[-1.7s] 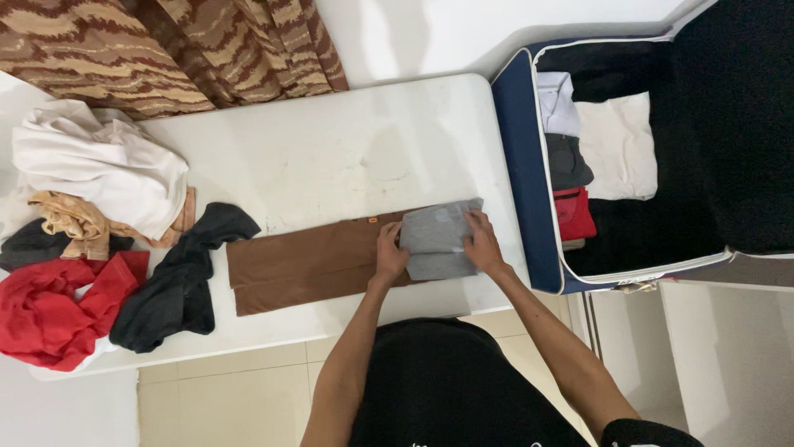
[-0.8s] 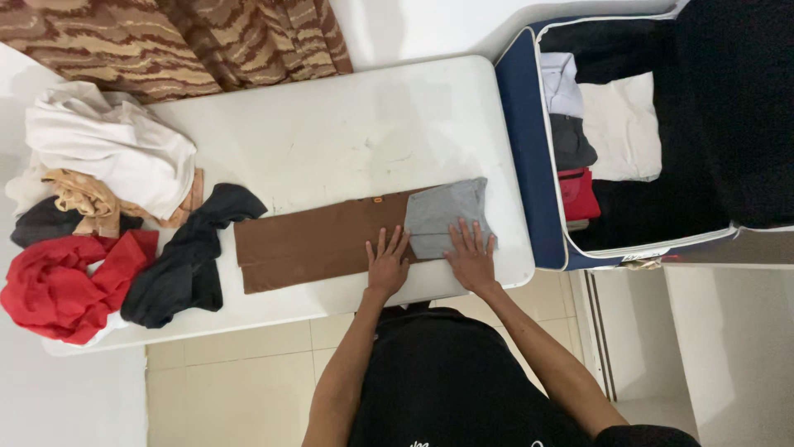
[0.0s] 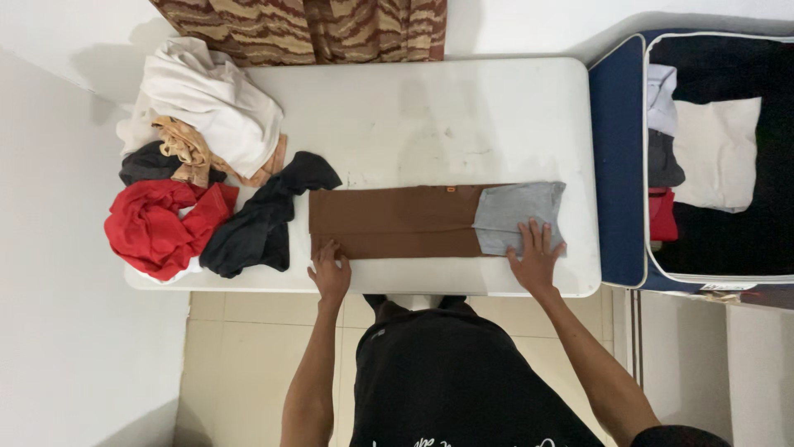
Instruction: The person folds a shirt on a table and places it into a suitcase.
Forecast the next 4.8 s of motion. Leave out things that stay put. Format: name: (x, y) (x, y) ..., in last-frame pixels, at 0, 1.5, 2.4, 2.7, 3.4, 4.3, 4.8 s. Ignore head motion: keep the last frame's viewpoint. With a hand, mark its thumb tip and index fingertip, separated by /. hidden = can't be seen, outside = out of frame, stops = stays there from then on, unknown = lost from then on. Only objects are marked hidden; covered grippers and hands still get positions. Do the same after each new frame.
brown and gray shirt: (437, 222) (434, 222) (414, 223) (412, 223) (420, 218) stops
left hand: (344, 258)/(337, 245) (316, 211)/(321, 214) (434, 201)/(437, 209) (460, 205)/(453, 200) (374, 245)/(373, 223) (369, 256)/(366, 229) (363, 243)/(363, 231)
right hand: (510, 248)/(523, 224) (516, 242)/(523, 218) (484, 234)/(484, 221) (490, 242)/(491, 226) (490, 238)/(494, 223) (463, 224)/(468, 210) (487, 202)/(492, 205)

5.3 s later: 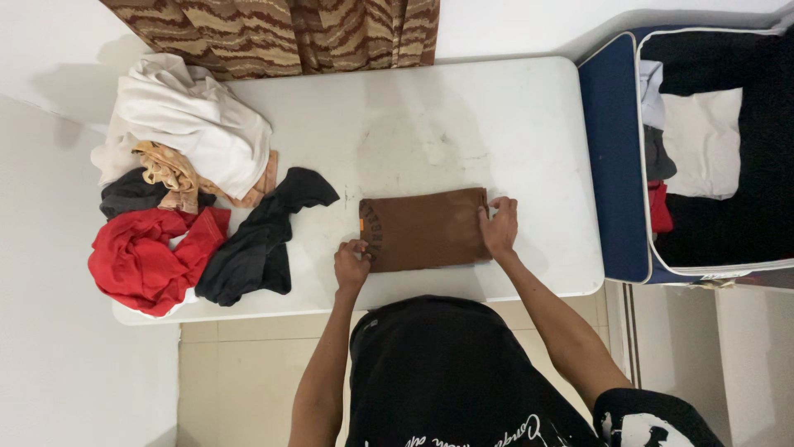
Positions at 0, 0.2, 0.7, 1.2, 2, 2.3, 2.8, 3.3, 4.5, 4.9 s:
left hand: (366, 257)/(365, 245) (366, 256)/(364, 244) (366, 255)/(364, 244) (365, 256)/(363, 243) (402, 245)/(389, 218) (406, 230)/(394, 206) (390, 227)/(368, 201) (394, 258)/(383, 230) (417, 255)/(425, 237) (423, 264)/(406, 252)
right hand: (479, 208)/(490, 207) (477, 212)/(485, 212) (485, 204)/(488, 208) (486, 203)/(480, 186) (491, 239)/(489, 221) (449, 231)/(446, 211) (452, 215)/(474, 187) (464, 239)/(483, 218) (477, 249)/(480, 241) (499, 250)/(498, 250)

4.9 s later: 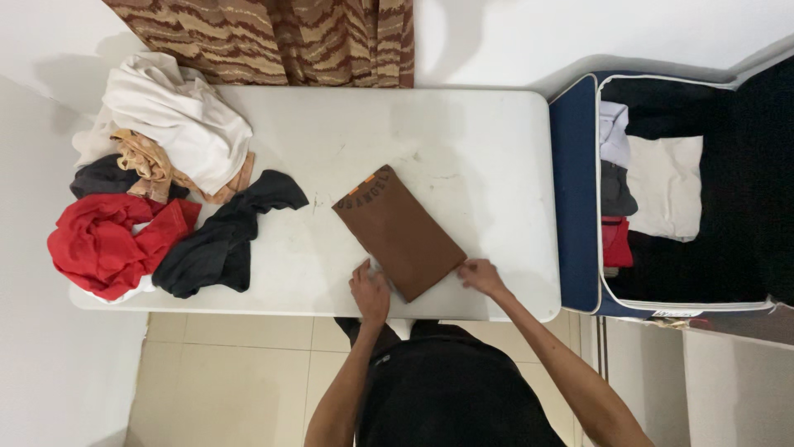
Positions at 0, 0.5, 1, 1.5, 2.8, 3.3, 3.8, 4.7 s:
brown and gray shirt: (399, 233) (410, 224) (426, 227) (421, 242) stops
left hand: (380, 272)/(366, 258) (394, 263)/(386, 232) (399, 260)/(383, 248) (378, 291)/(397, 266) (395, 240)/(391, 238) (392, 243)/(380, 237) (385, 266)/(395, 234) (403, 276)/(396, 245)
right hand: (459, 267)/(460, 267) (449, 258)/(455, 243) (458, 263)/(451, 246) (463, 284)/(446, 266) (451, 243)/(456, 229) (453, 243)/(450, 239) (456, 251)/(449, 221) (447, 268)/(450, 235)

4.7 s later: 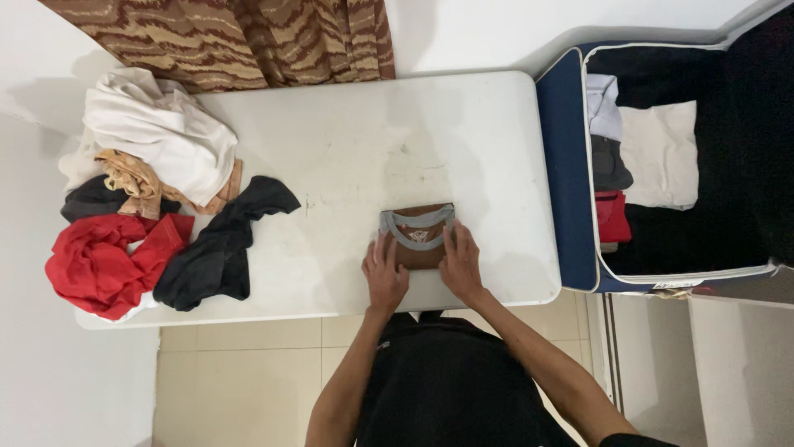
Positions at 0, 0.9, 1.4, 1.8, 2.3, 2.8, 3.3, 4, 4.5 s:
brown and gray shirt: (418, 237) (417, 240) (419, 254) (422, 280) (453, 323) (520, 296) (620, 237) (621, 215) (593, 206)
left hand: (404, 270)/(394, 241) (401, 256)/(383, 234) (402, 270)/(383, 268) (401, 278)/(393, 283) (426, 320)/(428, 316) (487, 290)/(487, 279) (587, 228)/(582, 214) (601, 216)/(587, 196) (582, 203)/(557, 195)
right hand: (447, 258)/(447, 226) (439, 272)/(443, 245) (451, 265)/(463, 246) (452, 265)/(457, 267) (481, 297)/(477, 293) (560, 276)/(550, 272) (670, 219)/(660, 214) (648, 207)/(643, 199) (621, 202)/(623, 186)

